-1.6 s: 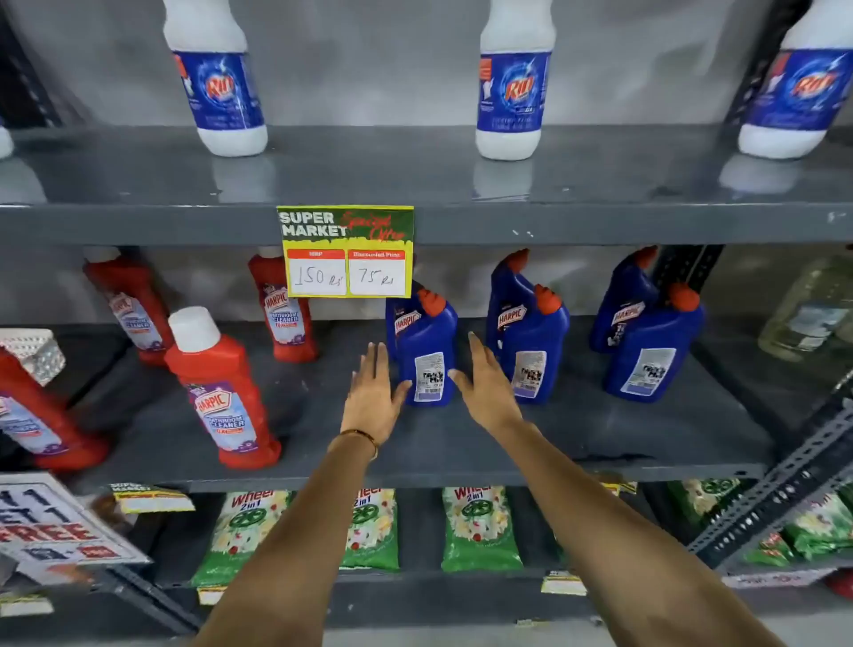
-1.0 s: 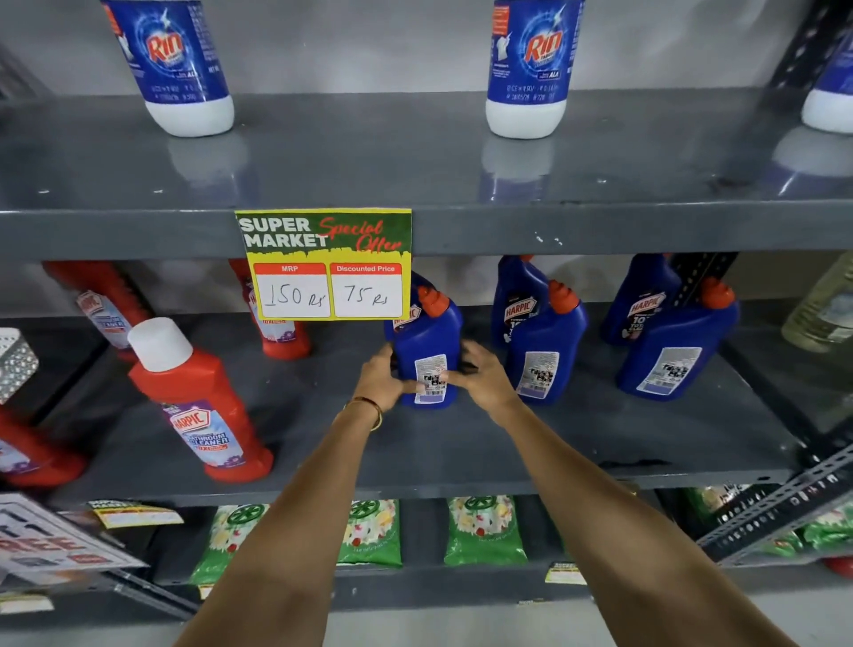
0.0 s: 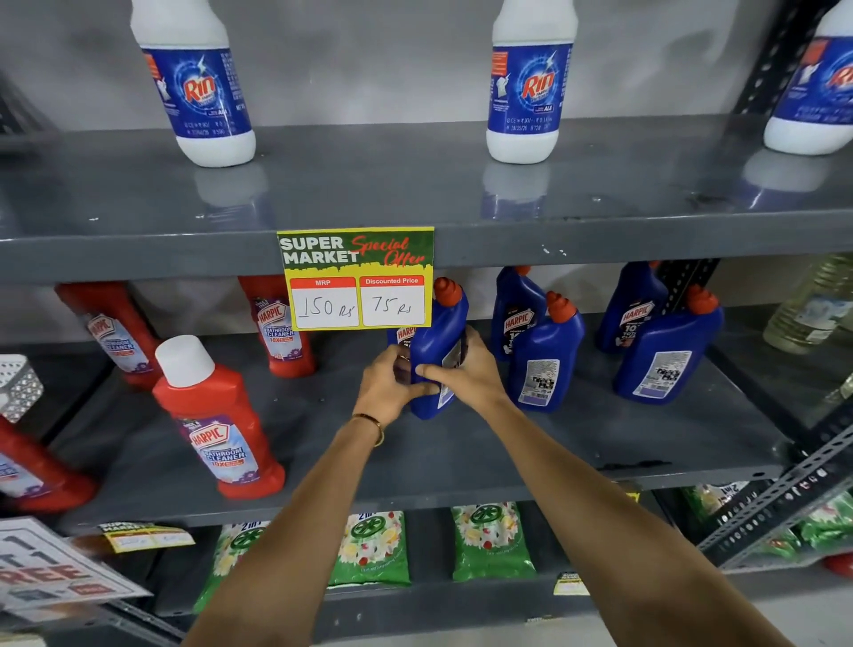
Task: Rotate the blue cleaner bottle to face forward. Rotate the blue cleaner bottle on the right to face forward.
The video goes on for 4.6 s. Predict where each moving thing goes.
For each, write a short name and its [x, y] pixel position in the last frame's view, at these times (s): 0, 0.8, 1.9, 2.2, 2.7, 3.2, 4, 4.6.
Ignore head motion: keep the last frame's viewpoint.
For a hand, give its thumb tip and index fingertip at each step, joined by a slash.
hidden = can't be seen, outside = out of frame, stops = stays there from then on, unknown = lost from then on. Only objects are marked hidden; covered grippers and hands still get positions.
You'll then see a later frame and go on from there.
blue Harpic bottle with orange cap: [437, 350] [436, 360] [419, 372] stops
blue Harpic bottle with orange cap: [545, 358] [545, 358] [545, 358] [545, 358] [545, 358] [540, 354] [569, 338] [561, 344]
left hand: [438, 388]/[418, 360] [449, 400]/[438, 362] [424, 400]/[399, 382] [423, 402]/[393, 391] [498, 420]/[469, 408] [536, 397]/[518, 365] [580, 381]/[548, 360] [594, 389]/[557, 363]
right hand: [420, 371]/[443, 332] [439, 371]/[423, 335] [436, 384]/[428, 354] [442, 387]/[445, 358] [541, 407]/[556, 400] [556, 389]/[565, 362] [555, 365]/[560, 329] [577, 365]/[560, 338]

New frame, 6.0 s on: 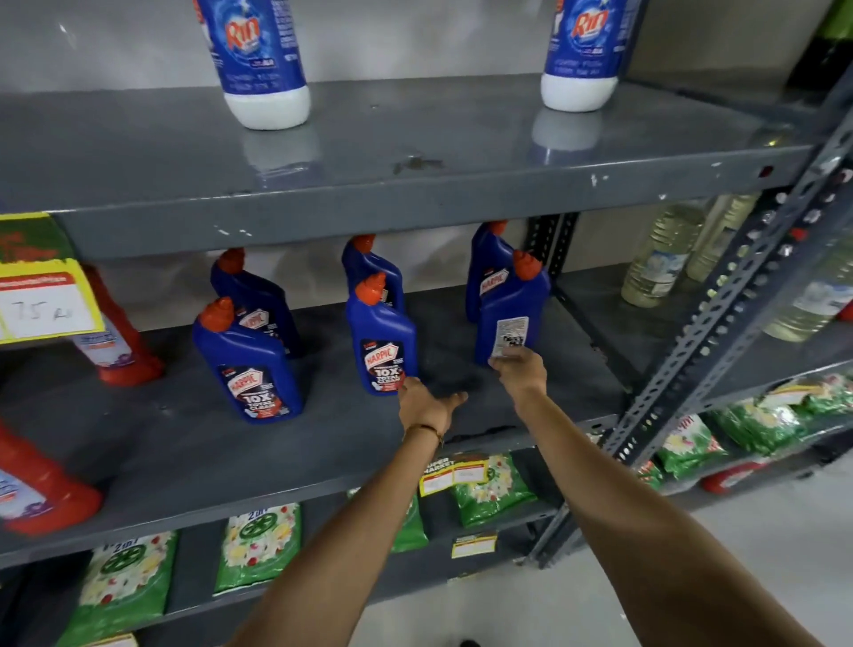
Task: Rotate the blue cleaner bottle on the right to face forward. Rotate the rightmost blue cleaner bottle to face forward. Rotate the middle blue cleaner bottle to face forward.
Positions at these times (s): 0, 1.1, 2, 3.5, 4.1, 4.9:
blue Harpic bottle with orange cap: [512, 315] [521, 297] [527, 308] [547, 351] [555, 363] [559, 362]
left hand: [466, 391]/[421, 380] [542, 329]/[511, 320] [538, 350]/[498, 335] [532, 397]/[513, 390] [537, 413]/[518, 401] [422, 435]/[404, 422]
right hand: [488, 358]/[499, 353] [514, 311]/[514, 275] [549, 296]/[535, 284] [559, 393]/[554, 380] [569, 405]/[564, 392] [553, 431]/[568, 421]

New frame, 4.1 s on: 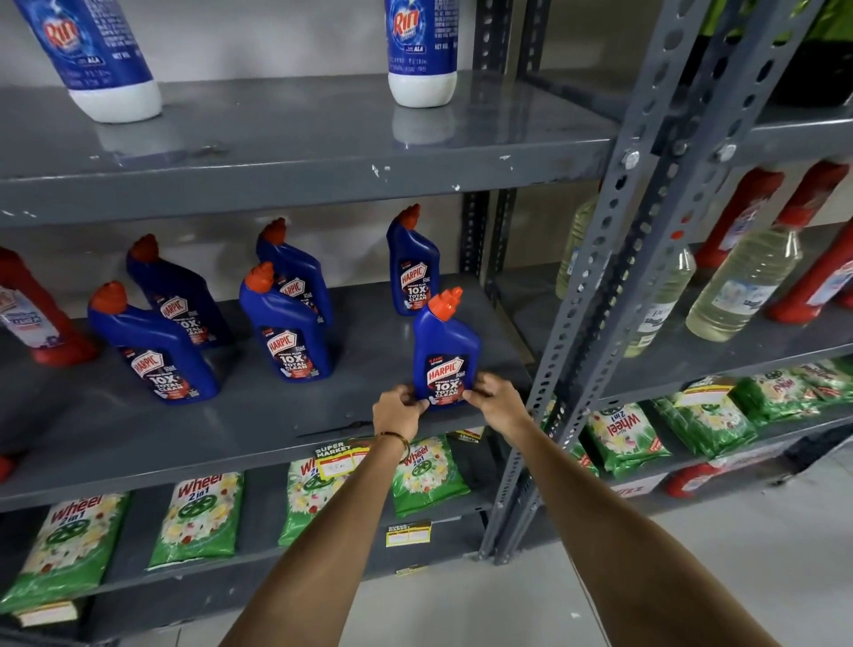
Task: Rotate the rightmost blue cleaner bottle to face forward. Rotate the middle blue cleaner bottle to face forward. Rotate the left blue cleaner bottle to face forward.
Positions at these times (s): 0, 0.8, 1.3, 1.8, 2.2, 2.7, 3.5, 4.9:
blue Harpic bottle with orange cap: [284, 328] [284, 328] [284, 328] [285, 328] [285, 336] [286, 367] [290, 376] [287, 377]
left hand: [429, 402]/[417, 391] [311, 419]/[302, 407] [239, 407]/[232, 399] [273, 380]/[267, 362] [274, 392]/[274, 369] [266, 418]/[267, 398] [263, 431]/[266, 411] [138, 406]/[143, 375]
right hand: [462, 395]/[464, 383] [441, 420]/[463, 411] [325, 405]/[347, 386] [308, 377]/[328, 349] [313, 373]/[325, 354] [316, 405]/[325, 393] [324, 415]/[347, 392] [195, 391]/[220, 365]

